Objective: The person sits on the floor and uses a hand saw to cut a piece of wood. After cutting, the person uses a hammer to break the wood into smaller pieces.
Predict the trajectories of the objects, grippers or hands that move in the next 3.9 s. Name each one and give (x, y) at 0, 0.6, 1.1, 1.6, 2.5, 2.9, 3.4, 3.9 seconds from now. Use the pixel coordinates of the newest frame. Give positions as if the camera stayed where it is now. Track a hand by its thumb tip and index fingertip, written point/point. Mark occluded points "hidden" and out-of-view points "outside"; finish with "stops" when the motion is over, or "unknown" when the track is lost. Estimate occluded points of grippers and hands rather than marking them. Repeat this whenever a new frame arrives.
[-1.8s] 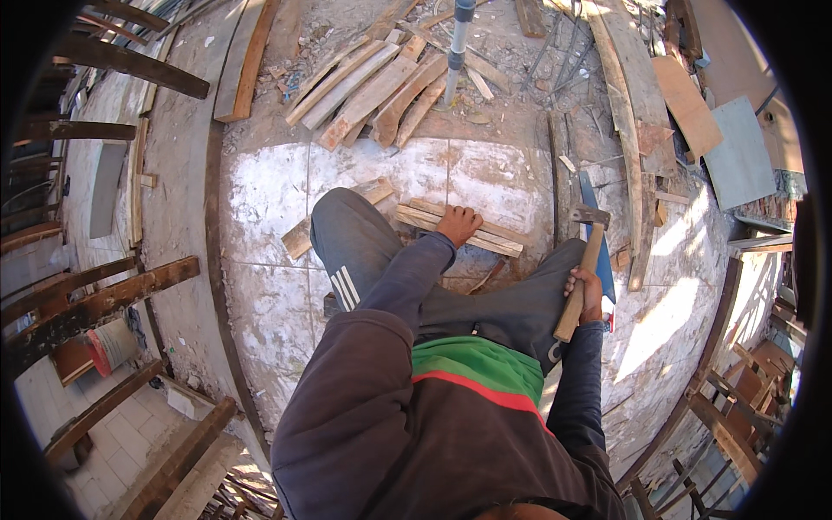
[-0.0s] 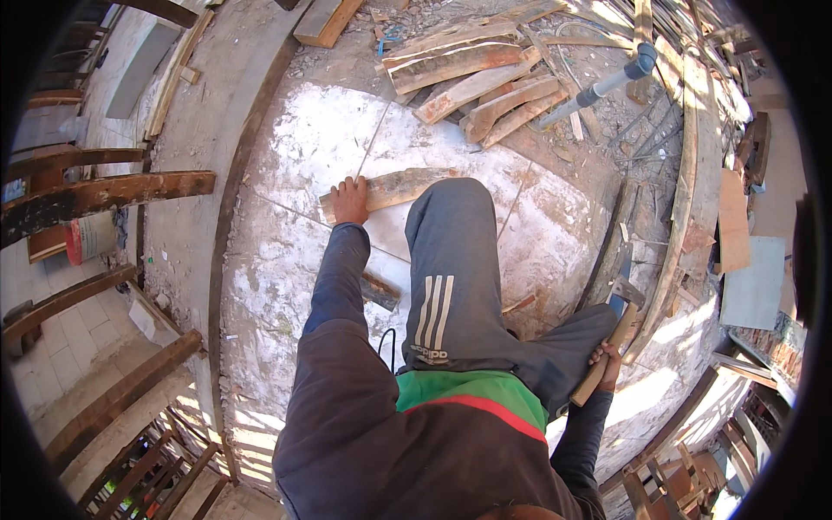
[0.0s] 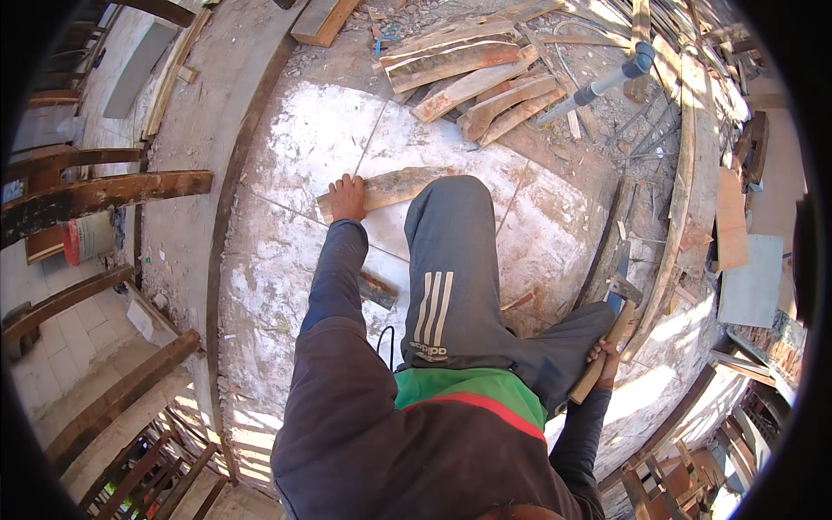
narrow wooden plank: (387, 188) (374, 150) (444, 155) (518, 237) (540, 186) (573, 202) (609, 238) (606, 234)
left hand: (361, 210)/(356, 182) (347, 159)/(349, 159) (387, 160)/(446, 176) (491, 188)/(511, 218) (499, 138)/(491, 118) (548, 144)/(553, 122) (601, 199)/(616, 180) (598, 197)/(608, 177)
right hand: (605, 340)/(603, 342) (600, 333)/(598, 331) stops

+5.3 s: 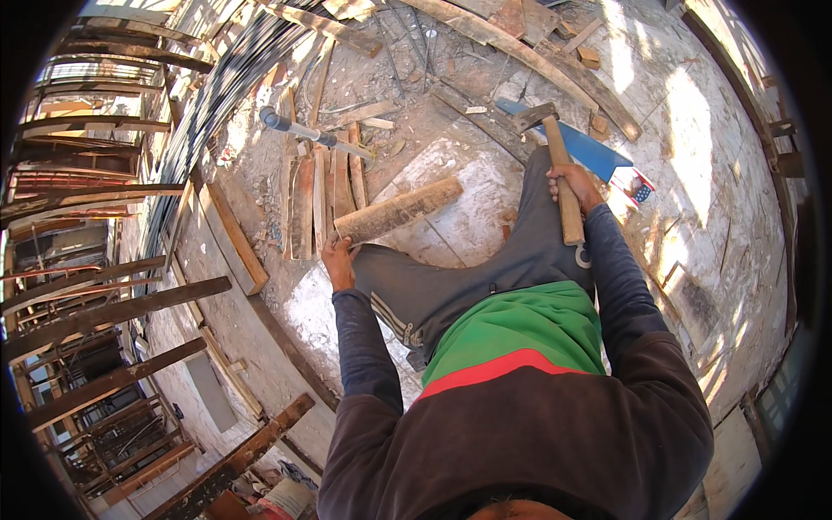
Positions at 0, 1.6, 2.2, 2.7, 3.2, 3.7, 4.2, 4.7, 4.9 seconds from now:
wooden-handled hatchet hammer: (562, 172) (563, 174) (622, 252) (598, 281) (627, 258) stops
narrow wooden plank: (398, 211) (311, 219) (326, 208) stops
wide weathered wooden board: (692, 296) (692, 296) (692, 296) (692, 296) (692, 296) (692, 296) (692, 296) (716, 319) (729, 322)
left hand: (346, 236)/(343, 228) (315, 270)/(302, 269) (346, 230)/(326, 230) (398, 198)/(375, 179) (434, 214)/(430, 196) (442, 251)/(438, 234) (432, 250)/(426, 234) (451, 250)/(448, 234) (463, 244)/(461, 229)
right hand: (550, 171)/(550, 175) (550, 171)/(550, 175) (615, 242)/(612, 250) (585, 277)/(589, 284) (602, 320)/(597, 324) (657, 307)/(664, 317) (661, 283)/(678, 287) (725, 318)/(727, 322) (751, 324)/(750, 329)

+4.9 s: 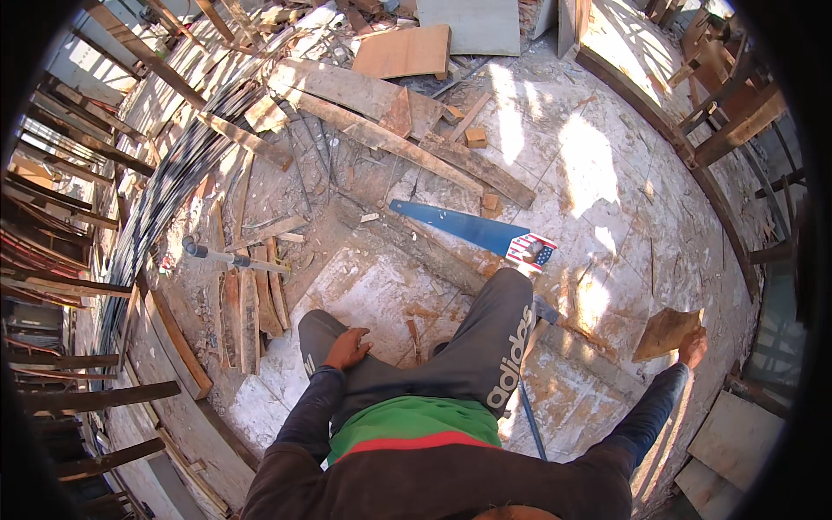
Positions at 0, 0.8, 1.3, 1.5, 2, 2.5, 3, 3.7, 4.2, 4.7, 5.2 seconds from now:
wide weathered wooden board: (667, 333) (349, 220) (313, 265) (327, 257) (299, 208) (308, 249) (302, 248) (305, 302) (275, 368) (274, 337) (247, 378)
left hand: (370, 345)/(367, 331) (318, 228)/(285, 191) (308, 266)/(300, 252) (339, 306)/(343, 292) (286, 275)/(248, 250) (280, 269)/(260, 256) (267, 266)/(257, 254) (271, 317)/(268, 310) (264, 419)/(263, 413) (280, 387)/(278, 383) (248, 435)/(247, 428)
right hand: (693, 322)/(695, 326) (388, 178)/(378, 164) (356, 203)/(361, 218) (379, 217)/(362, 243) (353, 229)/(350, 206) (411, 231)/(414, 213) (470, 274)/(474, 267) (463, 278)/(468, 270) (475, 271)/(481, 264) (481, 263)/(489, 259) (522, 287)/(530, 279)

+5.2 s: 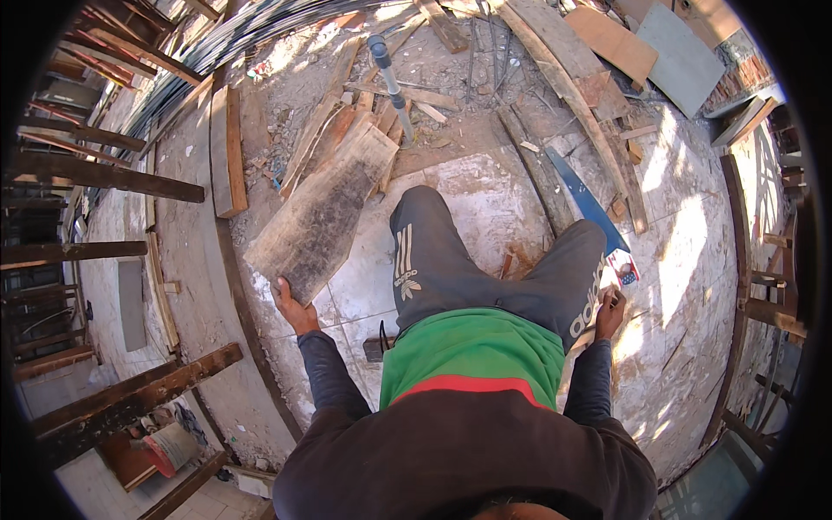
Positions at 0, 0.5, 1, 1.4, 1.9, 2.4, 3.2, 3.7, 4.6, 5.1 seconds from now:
wooden-handled hatchet hammer: (581, 344) (581, 344) (586, 345) (647, 307) (596, 207) hidden (598, 243) (540, 221) (638, 134) (541, 154)
wide weathered wooden board: (321, 214) (434, 160) (505, 151) (485, 137) (512, 139) (513, 138) (485, 148) (473, 137) (497, 127) (486, 130)
left hand: (283, 277)/(281, 268) (376, 173)/(354, 153) (472, 129)/(482, 98) (449, 119)/(440, 98) (479, 109)/(476, 92) (479, 108)/(475, 93) (451, 118)/(449, 103) (433, 124)/(430, 107) (481, 92)/(479, 87) (432, 83)/(385, 44)
right hand: (611, 296)/(617, 294) (557, 361)/(556, 371) (568, 337)/(562, 338) (617, 316)/(626, 311) (566, 227)/(584, 210) unknown

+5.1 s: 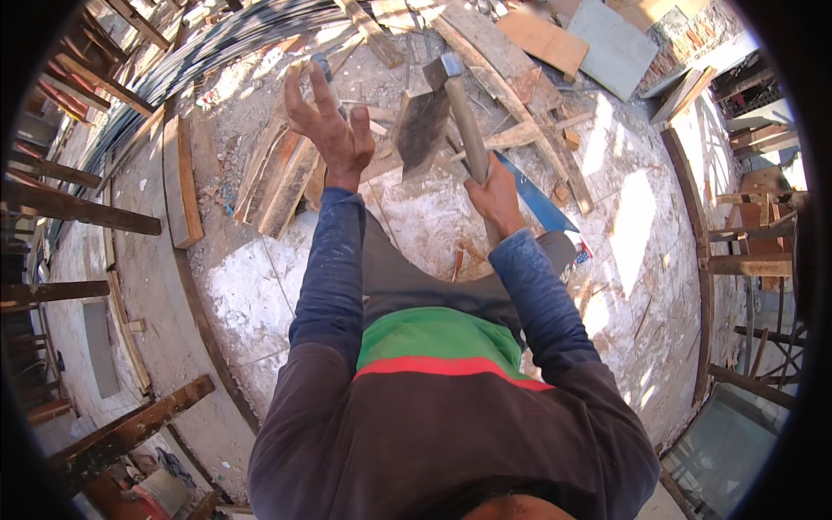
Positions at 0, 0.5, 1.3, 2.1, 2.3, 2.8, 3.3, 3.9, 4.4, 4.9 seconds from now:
wooden-handled hatchet hammer: (471, 140) (499, 147) (575, 288) (529, 221) (519, 216) (518, 160) (514, 182) (501, 180) (501, 184) (507, 195)
wide weathered wooden board: (419, 130) (436, 122) (462, 233) (463, 204) (470, 207) (454, 152) (430, 145) (437, 165) (439, 173) (445, 147)
left hand: (366, 86)/(323, 56) (426, 128)/(398, 95) (474, 283)/(478, 276) (451, 266)/(471, 249) (456, 295)/(472, 275) (426, 87)/(409, 72) (419, 139)/(409, 125) (430, 137)/(423, 128) (433, 133)/(429, 121) (450, 139)/(441, 119)
right hand: (471, 162)/(481, 144) (492, 193)/(506, 169) (594, 321)/(581, 297) (514, 233)/(516, 219) (503, 233)/(505, 220) (488, 210)/(505, 171) (501, 211)/(513, 199) (499, 212)/(511, 192) (502, 221)/(516, 200) (499, 233)/(511, 214)

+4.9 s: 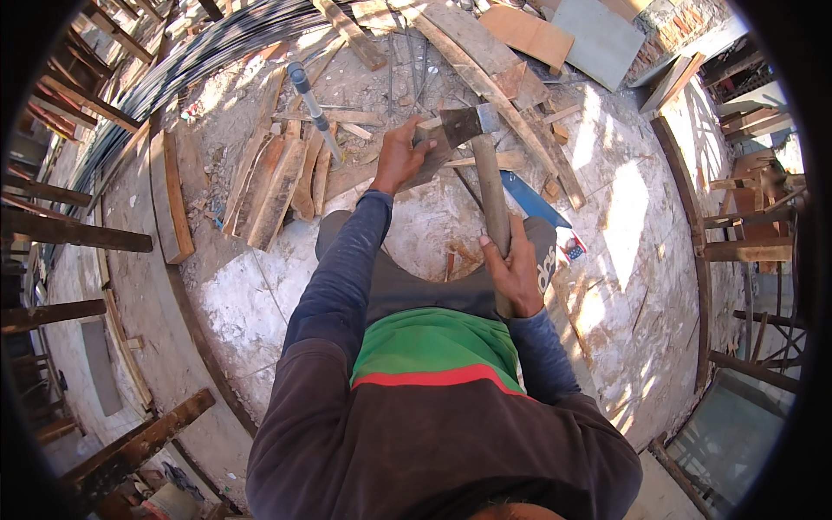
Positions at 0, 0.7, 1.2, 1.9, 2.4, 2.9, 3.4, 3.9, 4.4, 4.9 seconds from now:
wooden-handled hatchet hammer: (493, 201) (492, 171) (501, 161) (684, 129) (475, 201) (543, 130) (527, 181) (464, 176) (465, 166) (540, 111)
wide weathered wooden board: (429, 153) (430, 141) (431, 134) (424, 130) (431, 142) (426, 137) (450, 131) (432, 131) (433, 125) (421, 128)
left hand: (433, 146)/(423, 125) (422, 119)/(417, 111) (421, 107)/(419, 107) (409, 102)/(407, 106) (429, 119)/(409, 87) (410, 133)/(417, 118) (446, 129)/(449, 104) (430, 110)/(428, 92) (429, 107)/(429, 84) (419, 106)/(419, 86)
right hand: (485, 241)/(497, 220) (484, 197)/(499, 177) (489, 191)/(504, 168) (642, 79)/(665, 81) (472, 226)/(485, 214) (505, 161)/(525, 152) (507, 210)/(521, 196) (455, 195)/(469, 185) (456, 179)/(468, 173) (491, 129)/(505, 128)

